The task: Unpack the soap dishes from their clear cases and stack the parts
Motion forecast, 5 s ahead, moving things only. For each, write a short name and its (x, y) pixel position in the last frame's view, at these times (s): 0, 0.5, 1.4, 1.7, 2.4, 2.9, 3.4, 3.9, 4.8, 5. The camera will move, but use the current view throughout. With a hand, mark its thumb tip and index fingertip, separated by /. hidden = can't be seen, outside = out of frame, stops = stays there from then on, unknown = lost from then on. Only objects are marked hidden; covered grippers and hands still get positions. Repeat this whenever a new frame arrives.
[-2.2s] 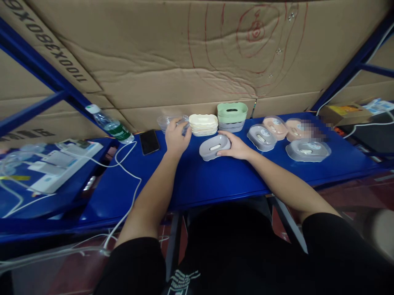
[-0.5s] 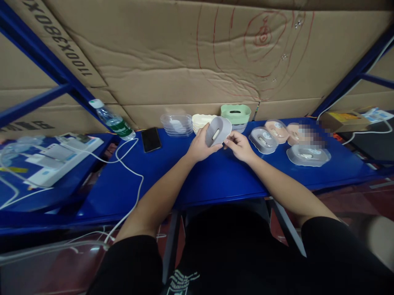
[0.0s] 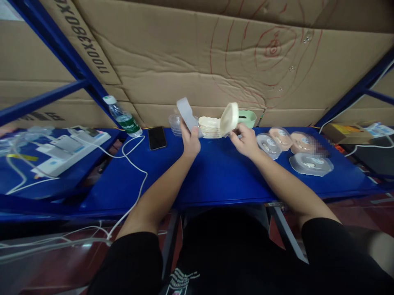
grey slotted soap dish: (188, 116) (178, 115) (197, 118) (203, 116) (242, 111) stops
cream soap dish tray: (229, 119) (204, 118) (216, 119) stops
grey slotted soap dish: (269, 147) (269, 147) (269, 147) (269, 147) (269, 147) (269, 147) (254, 149) (234, 156) (227, 156) (227, 156)
clear plastic cover: (269, 144) (269, 144) (269, 144) (269, 144) (269, 144) (269, 144) (254, 146) (235, 153) (231, 140) (231, 136)
left hand: (194, 126)/(187, 112) (182, 122)/(178, 114) (208, 127)/(189, 111) (214, 137)/(192, 113) (213, 138)/(198, 117) (213, 138)/(199, 118) (223, 151)/(222, 136) (228, 172)/(229, 141) (222, 154)/(218, 130) (222, 146)/(220, 140)
right hand: (227, 132)/(229, 134) (210, 125)/(206, 125) (206, 126)/(205, 122) (211, 120)/(208, 119) (240, 116)/(237, 113) (255, 123)/(256, 120) (239, 151)/(236, 137) (229, 168)/(223, 146) (230, 142)/(230, 135) (246, 122)/(231, 129)

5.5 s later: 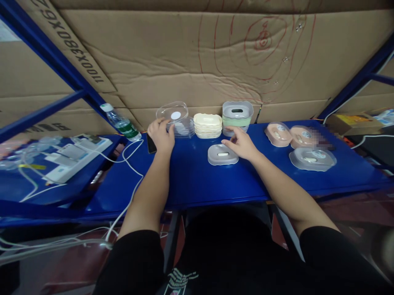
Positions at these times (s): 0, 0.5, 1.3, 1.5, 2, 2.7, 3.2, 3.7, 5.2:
grey slotted soap dish: (223, 154) (223, 154) (223, 154) (222, 156) (222, 147) (217, 133) (220, 122) (233, 105) (236, 107)
clear plastic cover: (172, 116) (180, 123) (180, 123) (177, 121) stops
left hand: (174, 125)/(171, 121) (182, 125)/(167, 113) (178, 126)/(171, 118) (180, 123)/(169, 114) (222, 160)/(220, 135) (219, 146)/(211, 133) (217, 142)/(207, 122) (220, 151)/(220, 135) (221, 154)/(221, 139)
right hand: (221, 141)/(223, 129) (219, 148)/(218, 134) (220, 160)/(218, 142) (226, 170)/(218, 145) (221, 154)/(220, 137) (236, 127)/(229, 119) (229, 133)/(224, 133) (241, 114)/(241, 110) (245, 111)/(243, 104)

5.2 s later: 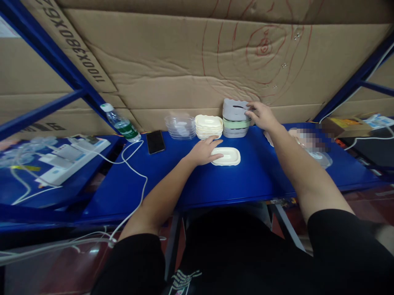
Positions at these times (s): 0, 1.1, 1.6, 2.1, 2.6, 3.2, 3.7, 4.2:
cream soap dish tray: (226, 157) (222, 144) (221, 138) (224, 138) (208, 119) stops
pink slotted soap dish: (269, 138) (269, 138) (269, 138) (269, 138) (269, 138) (281, 139) (263, 139) (255, 143)
clear plastic cover: (280, 133) (280, 133) (280, 133) (280, 133) (280, 133) (274, 138) (259, 138) (253, 140)
left hand: (222, 155)/(222, 141) (219, 149)/(217, 144) (211, 139)/(208, 131) (214, 143)/(217, 140) (193, 122)/(199, 119) (202, 127)/(207, 123) (208, 127)/(209, 119) (223, 146)/(224, 139)
right hand: (245, 113)/(243, 106) (229, 147)/(226, 132) (229, 138)/(227, 140) (233, 124)/(228, 134) (247, 125)/(250, 123) (251, 132)/(259, 125) (247, 142)/(249, 131) (244, 147)/(241, 135)

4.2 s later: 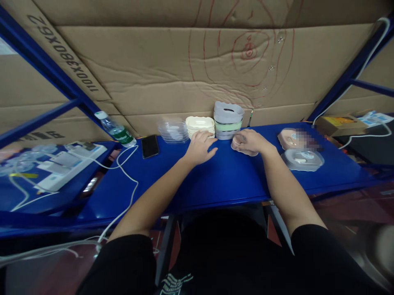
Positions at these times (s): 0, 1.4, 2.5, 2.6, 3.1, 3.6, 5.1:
pink slotted soap dish: (244, 145) (223, 156) (223, 156) (223, 156) (223, 156) (221, 155) (248, 112)
clear plastic cover: (244, 142) (219, 147) (156, 112) (154, 116) (170, 127) (166, 125) (166, 125)
left hand: (215, 148)/(217, 141) (215, 156)/(212, 139) (163, 124)/(158, 120) (159, 124)/(153, 118) (172, 125)/(155, 114) (203, 146)/(196, 129) (204, 125)/(183, 91)
right hand: (238, 148)/(235, 136) (220, 156)/(216, 140) (224, 132)/(227, 126) (223, 135)/(225, 128) (221, 146)/(221, 136) (225, 167)/(217, 147) (258, 116)/(238, 114)

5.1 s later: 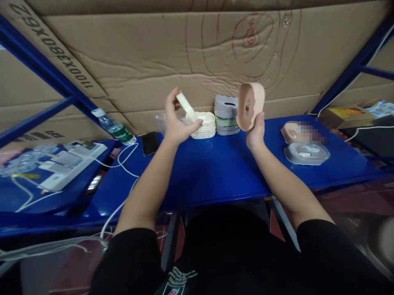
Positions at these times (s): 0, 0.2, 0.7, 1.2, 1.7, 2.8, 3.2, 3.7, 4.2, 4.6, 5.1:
pink slotted soap dish: (251, 106) (266, 101) (270, 100) (269, 99) (262, 102) (249, 89) (246, 86) (231, 98) stops
clear plastic cover: (161, 123) (161, 123) (161, 123) (161, 123) (171, 123) stops
cream soap dish tray: (187, 108) (200, 106) (202, 117) (199, 115) stops
left hand: (205, 121)/(182, 84) (204, 121)/(203, 91) (204, 123)/(210, 112) (176, 111)/(170, 106) (172, 123)/(159, 113) (169, 124)/(155, 114) (187, 128)/(178, 117) (189, 129)/(181, 118) stops
right hand: (261, 110)/(240, 108) (282, 104)/(257, 102) (283, 102)/(257, 101) (286, 101)/(263, 100) (279, 99)/(261, 105) unknown

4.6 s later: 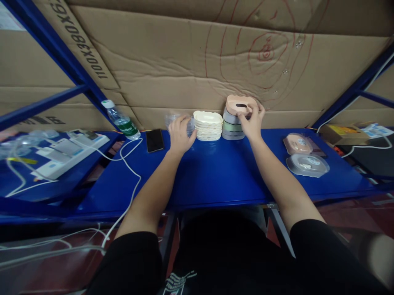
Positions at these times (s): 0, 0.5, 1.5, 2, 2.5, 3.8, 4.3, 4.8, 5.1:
pink slotted soap dish: (298, 144) (298, 144) (301, 146) (275, 144) (254, 153) (227, 162) (225, 162) (223, 146) (220, 139)
clear plastic cover: (299, 142) (299, 142) (302, 143) (275, 142) (255, 149) (171, 105) (179, 118) stops
left hand: (197, 131)/(190, 120) (197, 131)/(191, 120) (197, 132)/(191, 120) (197, 132)/(192, 120) (223, 157)/(224, 143) (171, 114)/(169, 110) (179, 116)/(175, 109) (215, 154)/(211, 130) (224, 162)/(222, 140)
right hand: (238, 114)/(246, 106) (242, 112)/(255, 102) (270, 129)/(280, 128) (262, 135)/(274, 129) (247, 159)/(243, 142) (219, 150)/(222, 124) (224, 177)/(214, 151) (219, 158)/(218, 131) (218, 152)/(225, 120)

